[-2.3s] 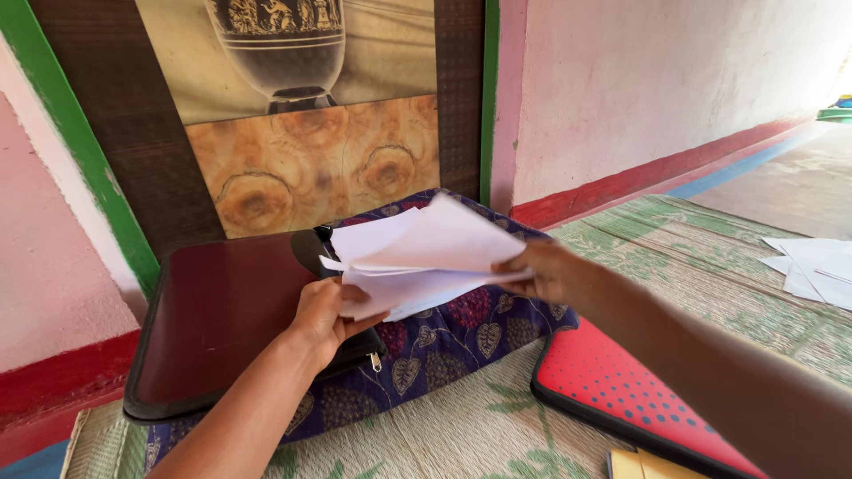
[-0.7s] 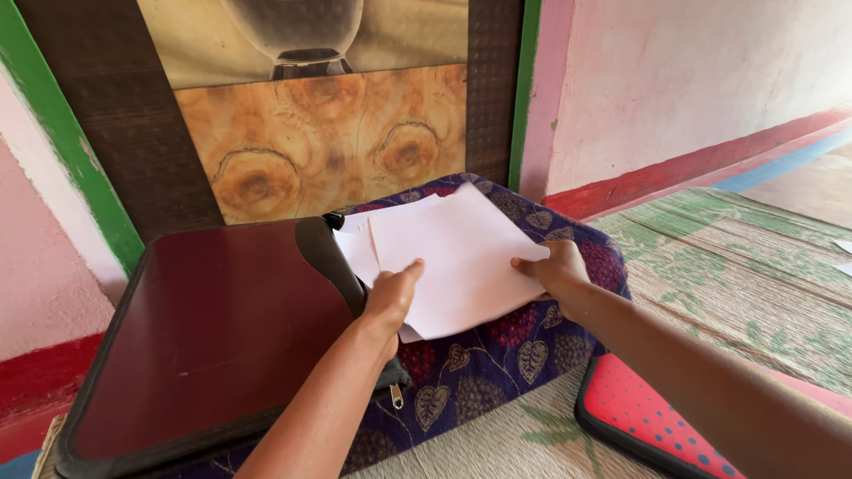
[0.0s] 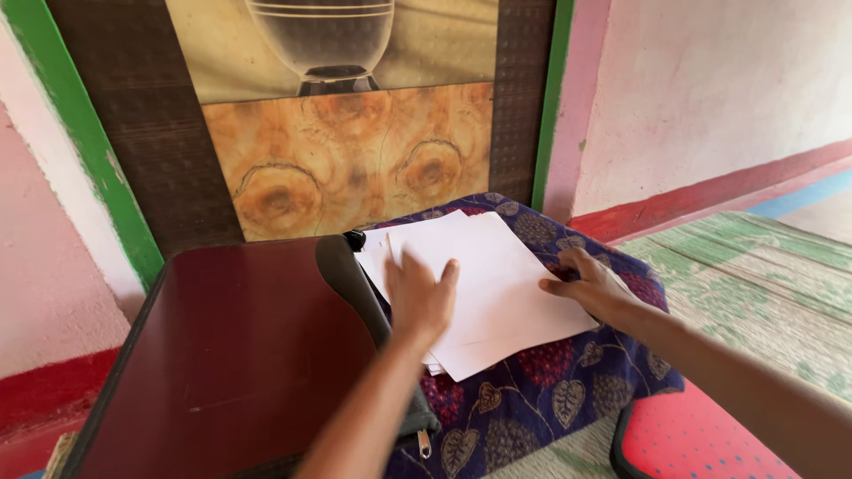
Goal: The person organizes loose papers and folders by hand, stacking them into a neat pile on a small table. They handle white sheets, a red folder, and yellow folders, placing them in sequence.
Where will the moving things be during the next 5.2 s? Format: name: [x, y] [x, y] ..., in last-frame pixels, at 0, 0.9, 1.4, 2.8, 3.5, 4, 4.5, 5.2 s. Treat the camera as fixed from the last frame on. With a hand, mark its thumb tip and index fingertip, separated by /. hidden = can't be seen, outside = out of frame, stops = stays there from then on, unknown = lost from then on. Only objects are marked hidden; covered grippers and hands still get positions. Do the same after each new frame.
bunch of white sheets: [482, 290] [477, 287] [471, 281] [470, 275] [483, 294] stops
left hand: [452, 259]/[398, 244] [382, 301]/[383, 250] [410, 276]/[374, 237] [453, 307]/[402, 304] [680, 444]/[599, 335] outside outside outside
right hand: [538, 283]/[560, 257] [516, 291]/[511, 237] [527, 281]/[513, 250] [540, 301]/[564, 264] [696, 455]/[662, 371] outside outside outside

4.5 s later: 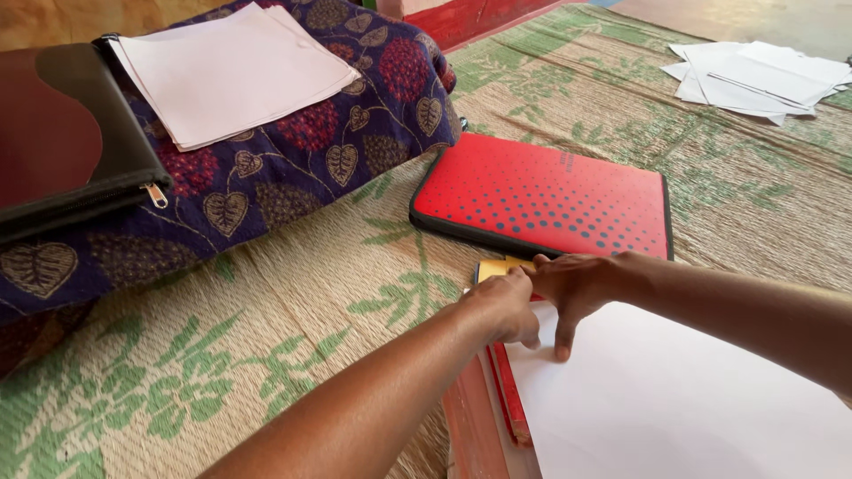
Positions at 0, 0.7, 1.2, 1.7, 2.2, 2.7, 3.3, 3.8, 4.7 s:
single white sheet: [672, 406] [630, 355] [521, 187] [319, 113] outside outside outside [231, 66] [239, 72]
left hand: [534, 349]/[507, 279] [510, 344]/[491, 306] [418, 219]/[368, 229] [211, 148]/[215, 133] outside outside outside [155, 139]/[107, 97] [299, 209]/[311, 137]
right hand: [570, 362]/[525, 294] [541, 274]/[554, 254] [520, 73]/[529, 68] outside outside outside [274, 32]/[281, 38] [273, 78]/[283, 84] [421, 215]/[393, 193]

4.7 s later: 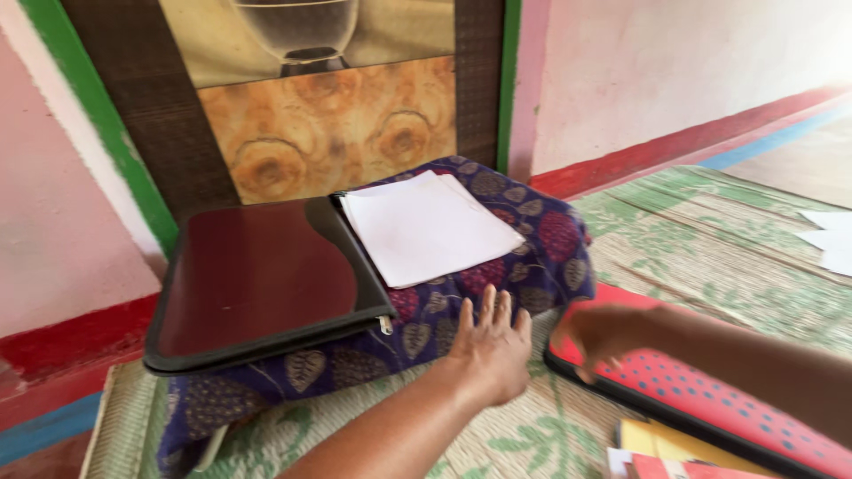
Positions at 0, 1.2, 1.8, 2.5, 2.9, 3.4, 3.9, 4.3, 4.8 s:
red notebook: [692, 470] outside outside [726, 357] stops
left hand: [511, 366]/[521, 304] outside [616, 370]/[598, 374] outside/[542, 452] outside/[562, 467] outside outside outside [579, 427]/[593, 408]
right hand: [594, 379]/[560, 350] outside [709, 339]/[675, 286] [713, 456]/[683, 397] outside/[665, 430] outside/[680, 458] outside/[702, 455] [728, 471]/[699, 411] [756, 417]/[731, 395]

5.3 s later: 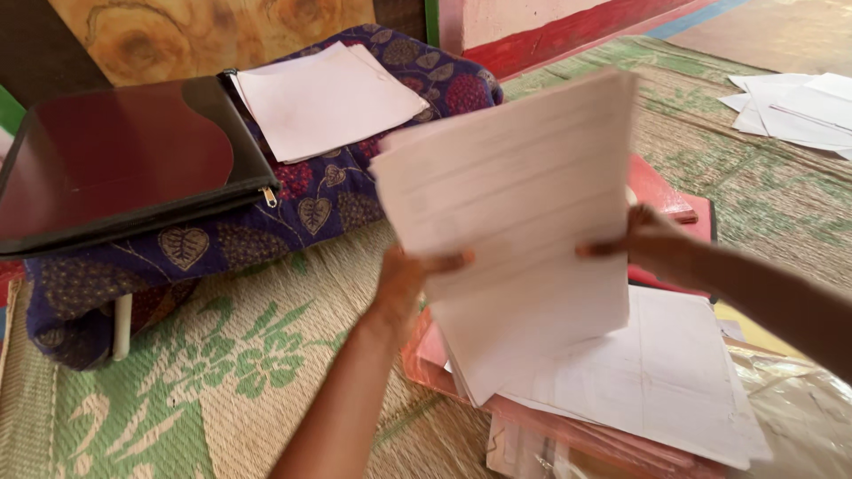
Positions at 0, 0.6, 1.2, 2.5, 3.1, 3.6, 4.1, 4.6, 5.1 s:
stack of printed sheets: [513, 233] [473, 169] [550, 221] [401, 56] outside [224, 15] [250, 61] [267, 72] [264, 67]
left hand: [466, 252]/[444, 223] [442, 220]/[434, 221] [400, 201]/[402, 211] [360, 97]/[356, 74] [212, 17]/[215, 22] [244, 100]/[226, 89] [236, 145]/[214, 121] [238, 148]/[245, 129] [253, 156]/[261, 144]
right hand: [581, 256]/[569, 238] [608, 225]/[598, 213] [621, 265]/[613, 251] [498, 88]/[505, 84] [382, 24]/[397, 24] [346, 69]/[355, 77] [343, 94]/[356, 98] [361, 96]/[376, 101] [372, 92]/[391, 108]

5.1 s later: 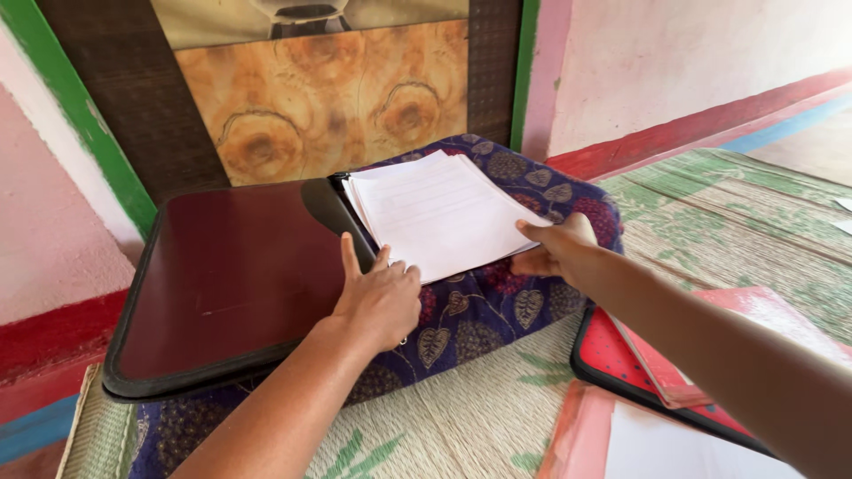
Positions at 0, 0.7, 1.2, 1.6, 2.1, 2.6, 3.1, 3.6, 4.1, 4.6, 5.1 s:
stack of printed sheets: [443, 216] [473, 235] stops
creased white sheets: [679, 450] [679, 450] outside outside outside [714, 393] [667, 360] [599, 302] [605, 318] [620, 210] [482, 116]
left hand: [407, 297]/[409, 279] [647, 473]/[656, 401] outside outside outside/[648, 472] [693, 357]/[682, 316] [664, 441]/[642, 413] [614, 385]/[607, 379] [645, 391]/[625, 382] [644, 275]/[621, 274] [485, 143]/[456, 123]
right hand: [518, 226]/[530, 239] [737, 476]/[689, 424] outside outside outside/[709, 439] [796, 379]/[768, 323] [769, 415]/[749, 381] [799, 356]/[773, 359] [767, 377]/[749, 365] [736, 247]/[728, 248] [591, 109]/[588, 126]

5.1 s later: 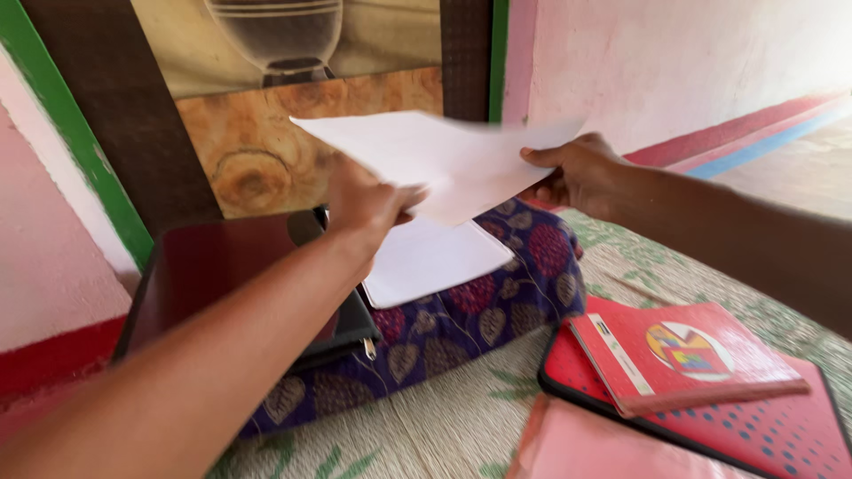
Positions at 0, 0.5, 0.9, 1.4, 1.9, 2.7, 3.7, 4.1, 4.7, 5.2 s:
creased white sheets: [439, 160] [425, 207] [419, 245] stops
pink plastic folder: [612, 450] [612, 450] [612, 450] [612, 450] [612, 450] [612, 450] [612, 450] outside outside [670, 467]
left hand: [427, 188]/[404, 171] [375, 231]/[358, 237] [367, 235]/[364, 249] [387, 243]/[372, 258] [390, 250]/[380, 265] [527, 319]/[500, 323] outside outside outside [599, 425]/[591, 399]
right hand: [528, 154]/[528, 168] [477, 223]/[483, 228] [460, 257]/[471, 255] [467, 262]/[507, 261] [479, 276]/[510, 255] [578, 366]/[554, 332] outside outside outside [685, 451]/[676, 442]

